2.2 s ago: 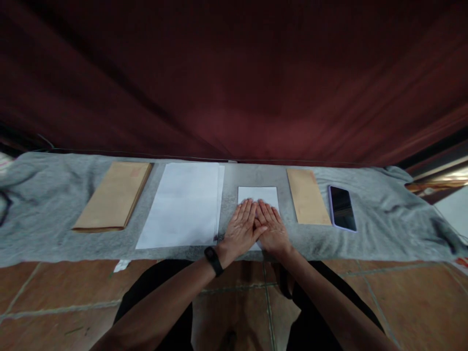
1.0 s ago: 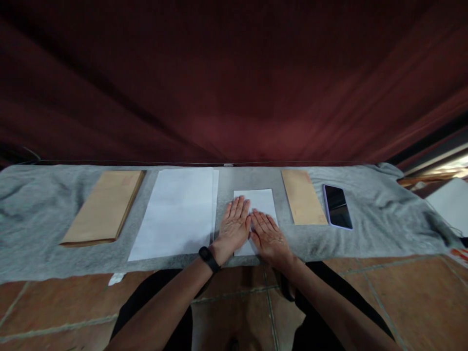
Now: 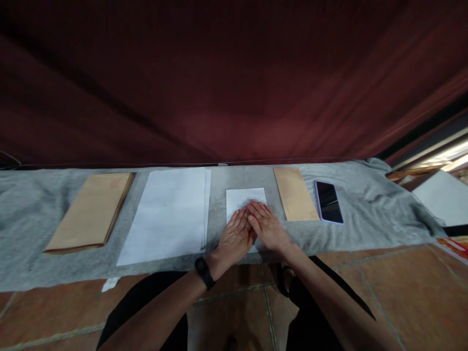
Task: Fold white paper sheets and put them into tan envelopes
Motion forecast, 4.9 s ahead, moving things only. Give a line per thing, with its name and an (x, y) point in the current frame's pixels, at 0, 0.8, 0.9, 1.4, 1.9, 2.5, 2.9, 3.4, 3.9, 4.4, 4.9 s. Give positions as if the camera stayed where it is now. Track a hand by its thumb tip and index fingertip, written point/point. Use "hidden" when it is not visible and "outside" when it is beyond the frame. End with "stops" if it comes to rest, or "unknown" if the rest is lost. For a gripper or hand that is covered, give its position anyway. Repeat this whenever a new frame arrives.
left hand: (254, 232)/(255, 215) (263, 271)/(268, 245) (262, 272)/(268, 247) (246, 227)/(242, 208) (238, 213)/(233, 196) (238, 217)/(236, 200) (234, 218)/(231, 200) (250, 239)/(252, 220) (248, 238)/(251, 220) (241, 228)/(238, 209) (234, 209)/(229, 194)
right hand: (251, 219)/(246, 206) (246, 205)/(248, 190) (248, 204)/(251, 189) (252, 206)/(257, 190) (250, 217)/(252, 201) (249, 225)/(252, 207) (256, 226)/(261, 207) (256, 226)/(261, 207) (251, 228)/(248, 212) (256, 226)/(259, 207) (260, 214)/(263, 199)

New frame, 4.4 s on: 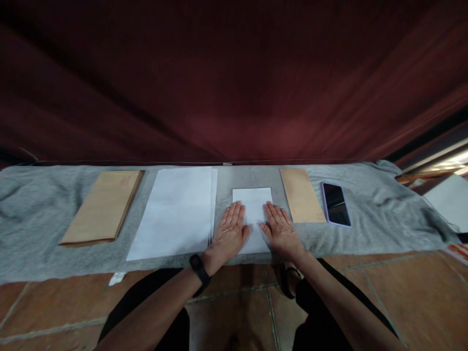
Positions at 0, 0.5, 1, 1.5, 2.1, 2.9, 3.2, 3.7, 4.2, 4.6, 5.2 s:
folded white paper sheet: (254, 219) (253, 220) (254, 220) (253, 207) (257, 193) (251, 221) (252, 220) (252, 210) (251, 208) stops
left hand: (247, 227)/(244, 208) (240, 208)/(235, 193) (235, 202)/(231, 187) (238, 189)/(235, 194) (232, 201)/(239, 201) (226, 240)/(243, 242) (226, 239)/(246, 236) (236, 218)/(237, 221) (235, 211)/(232, 218) (235, 207)/(232, 212) (235, 203)/(230, 208)
right hand: (263, 225)/(265, 207) (266, 214)/(270, 199) (265, 203)/(271, 188) (269, 194)/(267, 192) (281, 198)/(277, 194) (272, 250)/(259, 239) (274, 245)/(258, 231) (269, 221)/(265, 223) (268, 211)/(269, 217) (267, 209)/(270, 213) (266, 205)/(272, 208)

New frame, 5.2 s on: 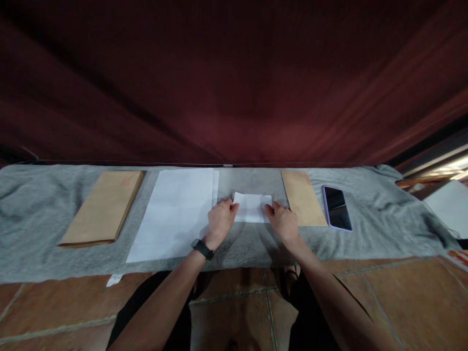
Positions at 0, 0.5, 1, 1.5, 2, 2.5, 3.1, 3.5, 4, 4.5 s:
left hand: (236, 206)/(232, 210) (237, 205)/(232, 208) (236, 204)/(232, 205) (245, 205)/(244, 198) (252, 218)/(254, 202) (245, 213)/(243, 197) (242, 212)/(236, 196) (241, 212)/(238, 196) (248, 220)/(244, 201) (248, 222)/(253, 213)
right hand: (268, 207)/(273, 211) (265, 206)/(269, 198) (245, 220)/(246, 204) (250, 218)/(249, 204) (249, 207)/(247, 196) (249, 211)/(254, 196) (260, 214)/(269, 198) (257, 219)/(260, 200) (256, 220)/(262, 202) (271, 208)/(269, 197)

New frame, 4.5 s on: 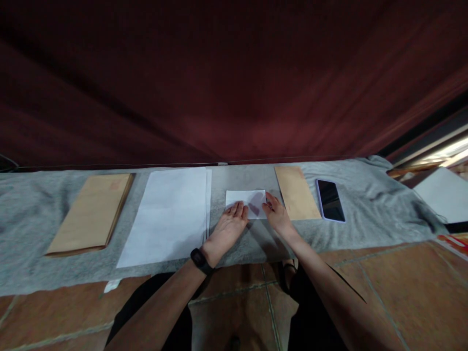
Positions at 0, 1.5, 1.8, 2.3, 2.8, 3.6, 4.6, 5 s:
left hand: (243, 220)/(248, 210) (238, 204)/(233, 202) (233, 212)/(230, 196) (232, 214)/(235, 199) (240, 213)/(240, 204) (252, 220)/(242, 200) (246, 216)/(234, 198) (249, 220)/(245, 202)
right hand: (265, 204)/(264, 193) (264, 205)/(263, 207) (266, 209)/(266, 202) (250, 218)/(247, 204) (248, 221)/(247, 204) (255, 220)/(261, 202) (255, 227)/(256, 209) (261, 220)/(261, 204)

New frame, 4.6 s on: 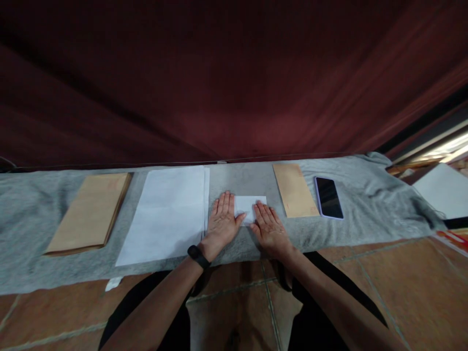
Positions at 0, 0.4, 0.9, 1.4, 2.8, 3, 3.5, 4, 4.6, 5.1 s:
left hand: (244, 214)/(232, 196) (248, 218)/(244, 200) (262, 247)/(262, 220) (270, 246)/(271, 225) (246, 217)/(241, 199) (244, 216)/(237, 197) (245, 217)/(236, 197) (243, 222)/(236, 198) (229, 207)/(229, 195) (237, 205)/(236, 195)
right hand: (253, 225)/(254, 206) (260, 218)/(260, 201) (265, 217)/(260, 203) (271, 217)/(261, 202) (259, 218)/(259, 201) (260, 217)/(262, 200) (254, 223)/(251, 207) (260, 222)/(259, 205) (266, 222)/(262, 207) (268, 219)/(262, 205)

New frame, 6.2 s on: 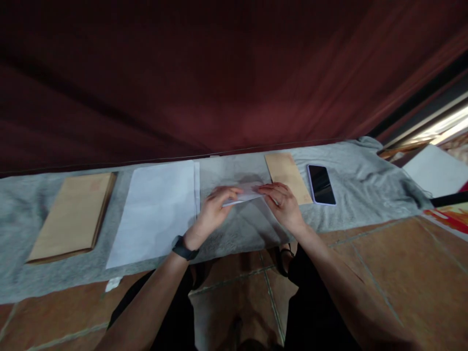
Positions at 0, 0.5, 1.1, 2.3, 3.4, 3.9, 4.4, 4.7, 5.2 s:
folded white paper sheet: (244, 195) (239, 208) (240, 210) (241, 210) (237, 209) (240, 209) (239, 207) (237, 198) (246, 198)
left hand: (234, 201)/(235, 203) (227, 225)/(234, 226) (243, 214)/(240, 197) (242, 217)/(243, 199) (232, 212)/(221, 196) (236, 205)/(235, 194) (232, 198)/(232, 198) (224, 192)/(222, 195) (236, 200)/(233, 199)
right hand: (265, 196)/(256, 189) (253, 211)/(245, 203) (246, 213)/(243, 197) (249, 206)/(248, 194) (253, 212)/(258, 194) (258, 205)/(257, 192) (259, 201)/(257, 190) (263, 191)/(265, 181) (258, 199)/(256, 197)

